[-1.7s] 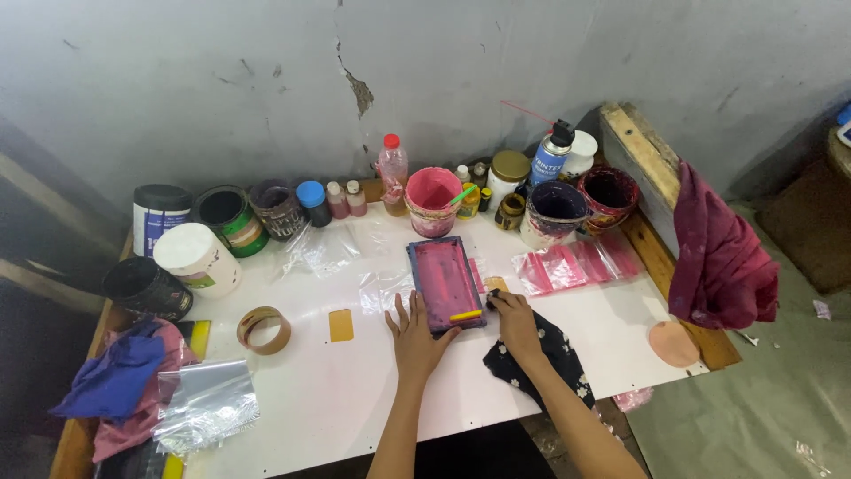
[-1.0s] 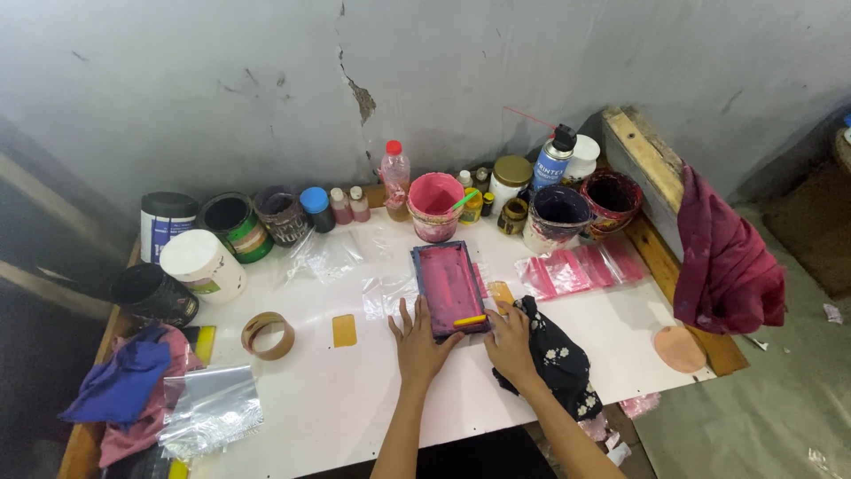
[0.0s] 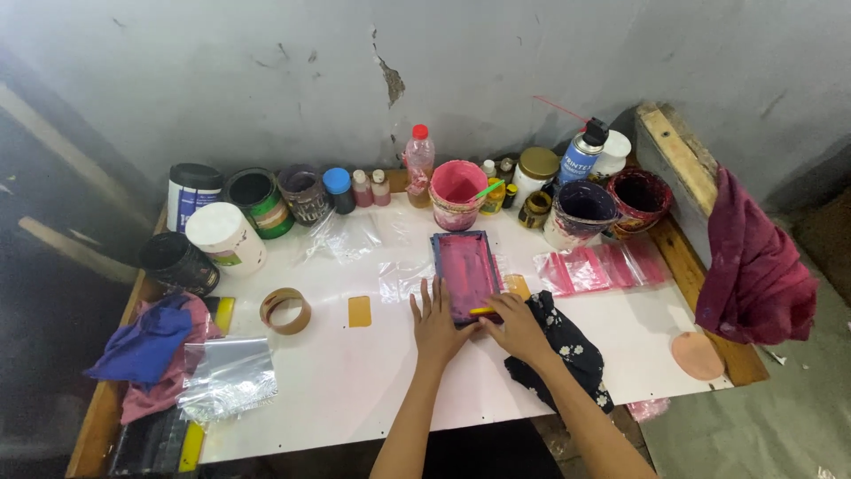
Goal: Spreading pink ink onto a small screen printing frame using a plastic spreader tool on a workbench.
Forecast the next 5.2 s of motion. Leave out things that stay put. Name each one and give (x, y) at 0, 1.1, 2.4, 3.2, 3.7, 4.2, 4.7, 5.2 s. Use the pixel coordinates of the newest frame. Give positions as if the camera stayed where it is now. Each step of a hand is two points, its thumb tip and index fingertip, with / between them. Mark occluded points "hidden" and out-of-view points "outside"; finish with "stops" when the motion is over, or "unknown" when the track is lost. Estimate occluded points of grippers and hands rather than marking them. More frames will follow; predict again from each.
yellow plastic spreader: (484, 310) (465, 262) (471, 262) (457, 252) (461, 254) (469, 305) (472, 256) (472, 296)
right hand: (484, 320)/(481, 300) (465, 263)/(459, 262) (470, 267)/(474, 269) (457, 253)/(467, 256) (464, 253)/(457, 251) (477, 318)/(469, 308) (472, 256)/(467, 257) (475, 304)/(478, 302)

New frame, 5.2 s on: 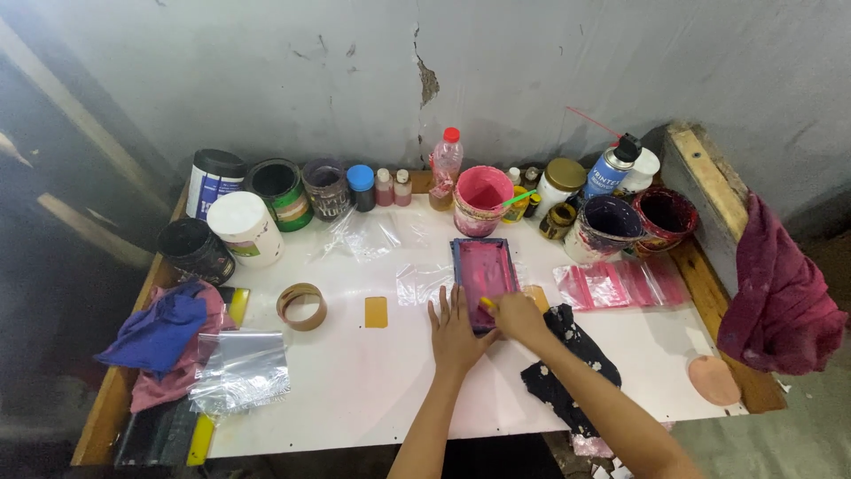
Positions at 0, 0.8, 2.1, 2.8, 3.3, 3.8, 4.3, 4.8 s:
yellow plastic spreader: (488, 305) (483, 301) (486, 253) (490, 265) (479, 266) (485, 278) (486, 310) (487, 315)
right hand: (491, 313)/(493, 312) (489, 302)/(480, 301) (483, 256)/(481, 258) (489, 272)/(491, 272) (476, 269)/(480, 272) (487, 277)/(479, 278) (481, 323)/(480, 312) (489, 319)/(488, 317)

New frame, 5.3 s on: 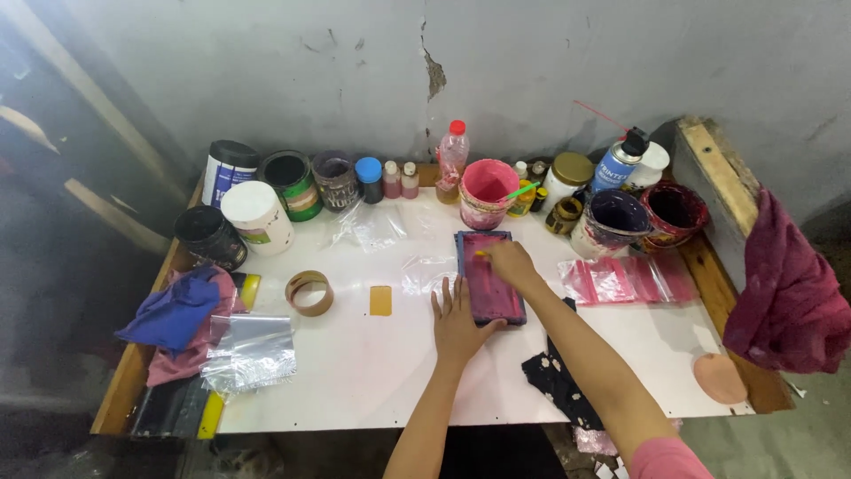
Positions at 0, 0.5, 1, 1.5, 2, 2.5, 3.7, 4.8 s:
yellow plastic spreader: (484, 253) (481, 279) (486, 254) (502, 300) (522, 302) stops
small pink-inked screen printing frame: (489, 277) (489, 277) (489, 277) (489, 277) (490, 279) (491, 276) (465, 276) (467, 274)
left hand: (503, 320)/(465, 279) (503, 322)/(465, 279) (504, 322)/(463, 280) (505, 338)/(465, 278) (474, 299)/(457, 296) (467, 295)/(459, 288) (443, 294)/(436, 288) (470, 327)/(437, 272)
right hand: (482, 257)/(479, 256) (489, 290)/(478, 290) (490, 262)/(483, 264) (490, 313)/(487, 310) (535, 306)/(531, 282) (535, 304)/(532, 285) (539, 303)/(544, 283) (534, 297)/(537, 281)

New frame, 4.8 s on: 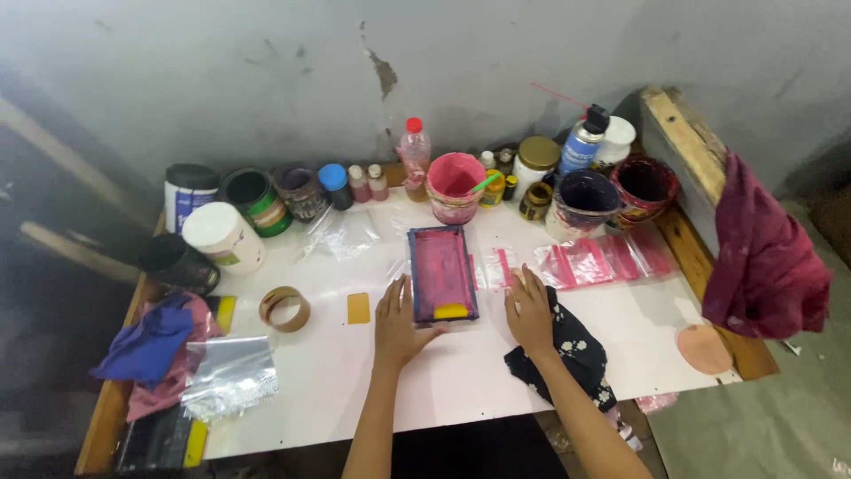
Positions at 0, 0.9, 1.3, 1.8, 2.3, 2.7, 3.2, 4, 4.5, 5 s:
yellow plastic spreader: (451, 311) (406, 304) (398, 286) (394, 273) (393, 257) (396, 255) (406, 267) (416, 247) (418, 290) (416, 269)
right hand: (509, 291)/(511, 274) (453, 307)/(446, 300) (446, 293)/(447, 292) (430, 281)/(436, 283) (431, 261)/(441, 264) (432, 260)/(439, 260) (449, 272)/(440, 267) (444, 251)/(443, 252) (453, 305)/(454, 300) (444, 271)/(454, 274)

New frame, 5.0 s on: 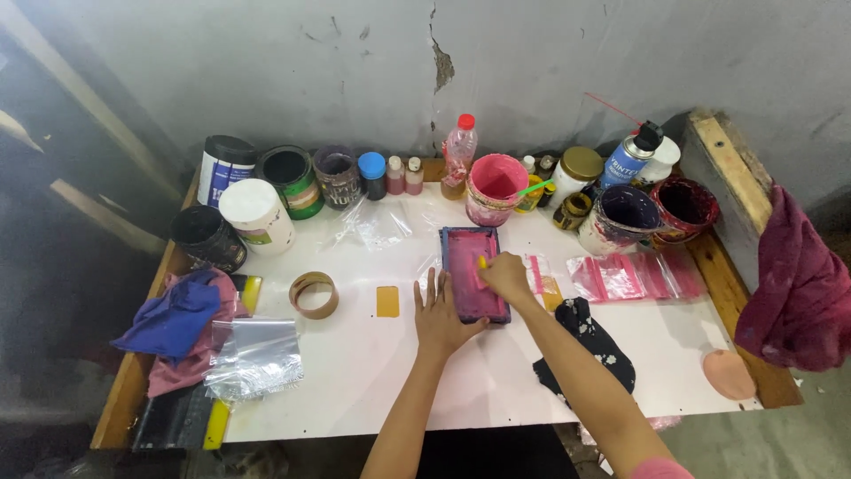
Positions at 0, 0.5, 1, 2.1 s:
yellow plastic spreader: (483, 265) (466, 259) (468, 264) (470, 307)
right hand: (477, 269)/(486, 273) (464, 260)/(474, 263) (475, 263)/(465, 263) (474, 313)/(473, 312)

